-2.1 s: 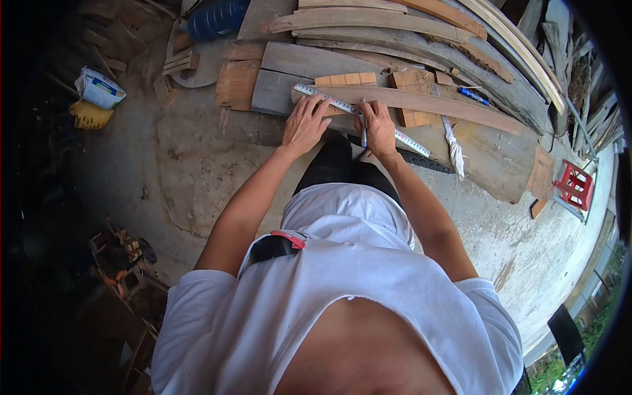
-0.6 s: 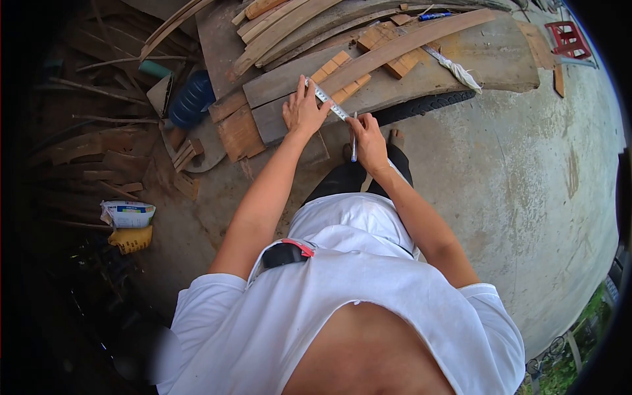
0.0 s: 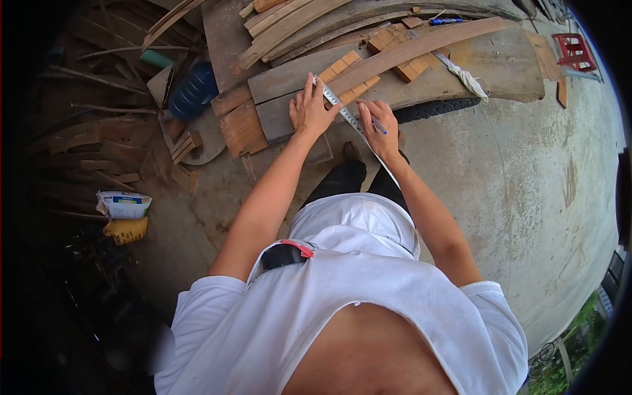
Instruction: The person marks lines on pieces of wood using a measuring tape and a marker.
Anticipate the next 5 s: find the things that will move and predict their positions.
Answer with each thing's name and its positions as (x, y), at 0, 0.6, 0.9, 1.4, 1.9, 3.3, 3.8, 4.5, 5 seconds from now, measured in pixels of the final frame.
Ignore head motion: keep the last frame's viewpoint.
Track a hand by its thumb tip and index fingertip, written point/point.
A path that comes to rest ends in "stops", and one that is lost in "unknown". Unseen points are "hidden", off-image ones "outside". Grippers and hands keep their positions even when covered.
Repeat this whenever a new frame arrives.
blue and clear pen: (377, 124) (355, 92) (353, 93) (355, 98) (355, 100) (346, 89) (345, 88) (358, 105) (356, 105)
right hand: (360, 106)/(359, 101) (334, 83)/(334, 83) (334, 86)/(334, 85) (335, 88)/(336, 86) (337, 91)/(336, 89) (330, 83)/(330, 82) (330, 83)/(329, 82) (338, 95)/(337, 92) (338, 96)/(338, 93)

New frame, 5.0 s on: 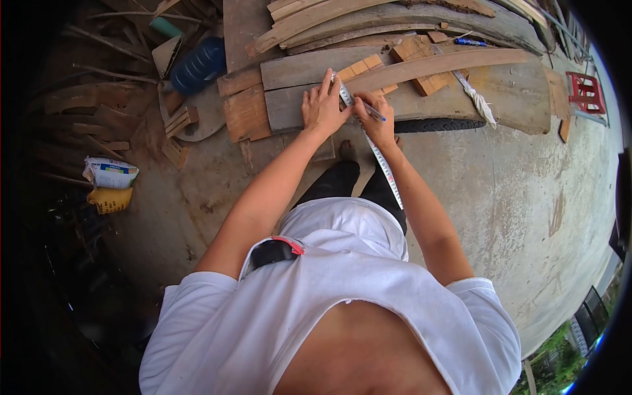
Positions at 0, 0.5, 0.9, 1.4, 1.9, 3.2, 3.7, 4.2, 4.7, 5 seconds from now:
white measuring tape strip: (373, 144) (372, 144) (371, 143) (371, 142) (373, 146) (432, 110) (433, 87) (415, 69) stops
blue and clear pen: (372, 111) (374, 114) (377, 111) (373, 110) (376, 117) (441, 133) (449, 100) (426, 77) stops
left hand: (350, 110)/(337, 76) (350, 109)/(337, 76) (352, 110)/(336, 76) (349, 109)/(336, 76) (352, 110)/(337, 77) (346, 111)/(339, 88) (376, 119)/(361, 95) (375, 116)/(360, 88) stops
right hand: (356, 98)/(356, 95) (358, 100)/(357, 98) (360, 98)/(360, 95) (356, 96)/(356, 93) (364, 106)/(363, 103) (433, 118)/(438, 107) (438, 92)/(432, 77) (418, 74)/(406, 61) stops

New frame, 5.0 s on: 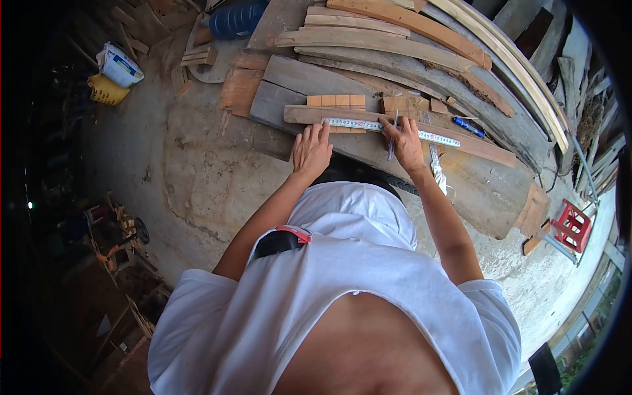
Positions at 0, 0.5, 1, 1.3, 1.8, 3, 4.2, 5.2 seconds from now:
white measuring tape strip: (389, 128) (387, 128) (392, 130) (391, 134) (388, 136) (386, 135) (384, 134) (393, 146)
blue and clear pen: (392, 138) (392, 137) (390, 139) (385, 142) (386, 143) (394, 122) (387, 123) (399, 164)
left hand: (331, 146)/(326, 120) (330, 146)/(327, 123) (331, 144)/(327, 121) (331, 141)/(328, 119) (332, 148)/(336, 118) (341, 147)/(352, 119) stops
right hand: (386, 132)/(382, 118) (386, 132)/(381, 118) (385, 134)/(381, 118) (383, 136)/(377, 122) (385, 131)/(381, 126) (374, 110)/(373, 116) (369, 113)/(369, 117) (395, 155)/(396, 141)

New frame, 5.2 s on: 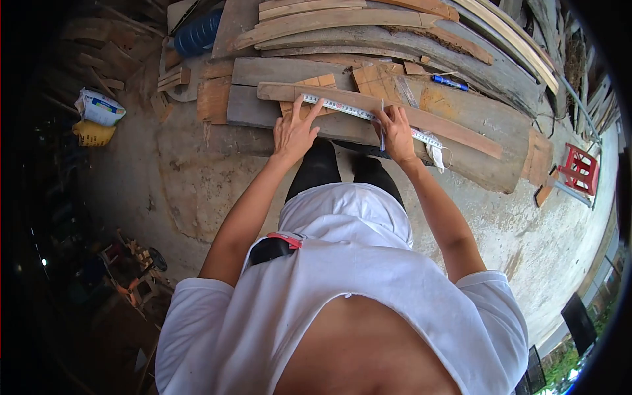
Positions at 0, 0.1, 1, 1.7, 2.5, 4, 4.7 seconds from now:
white measuring tape strip: (372, 117) (376, 120) (330, 143) stops
blue and clear pen: (382, 133) (385, 136) (326, 160) stops
left hand: (316, 130)/(323, 101) (317, 126)/(325, 98) (329, 111)/(333, 86) (329, 112)/(334, 84) (329, 117)/(333, 83) stops
right hand: (377, 125)/(374, 111) (379, 129)/(378, 115) (325, 148)/(335, 142) stops

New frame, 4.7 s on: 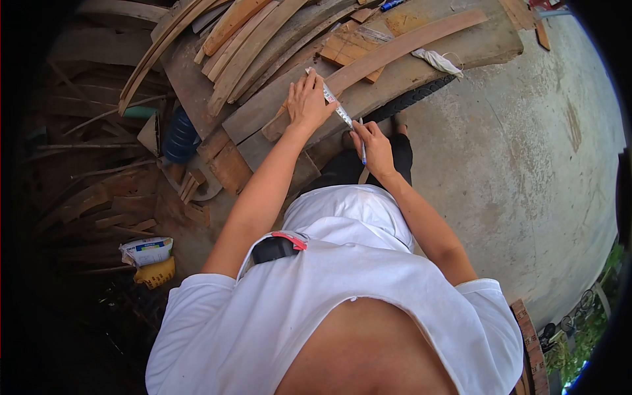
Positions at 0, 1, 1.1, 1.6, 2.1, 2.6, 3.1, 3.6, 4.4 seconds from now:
blue and clear pen: (363, 145) (356, 95) (353, 94) (350, 99) (346, 99) (344, 98) (343, 96) (345, 98) (355, 114)
right hand: (353, 134)/(354, 123) (338, 87)/(338, 87) (334, 86)/(335, 85) (334, 90)/(334, 87) (331, 90)/(332, 85) (330, 91)/(331, 86) (330, 90)/(332, 85) (331, 92)/(333, 86) (337, 102)/(338, 97)

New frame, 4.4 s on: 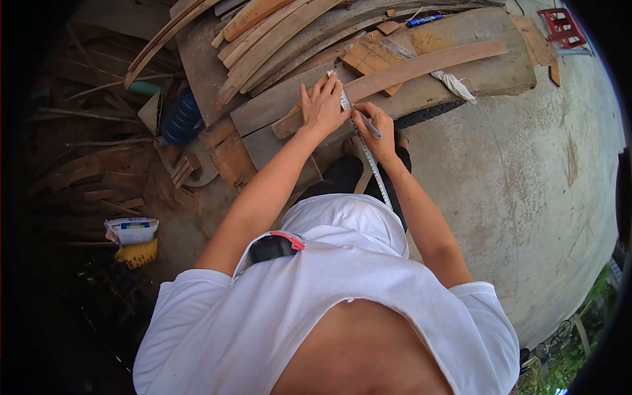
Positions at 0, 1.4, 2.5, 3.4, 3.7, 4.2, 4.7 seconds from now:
white measuring tape strip: (361, 141) (364, 140) (419, 86) (413, 73) (414, 72) (417, 71) (412, 72)
blue and clear pen: (370, 125) (369, 156) (441, 93) (433, 78) stops
long curved wooden slat: (388, 76) (388, 76) (388, 76) (395, 71) (396, 71) stops
left hand: (347, 112)/(338, 82) (351, 113)/(337, 81) (378, 124)/(362, 98) (380, 115)/(361, 91) stops
right hand: (355, 111)/(356, 106) (359, 145)/(365, 134) (428, 91)/(422, 82) (421, 77)/(412, 67) (421, 77)/(412, 65) stops

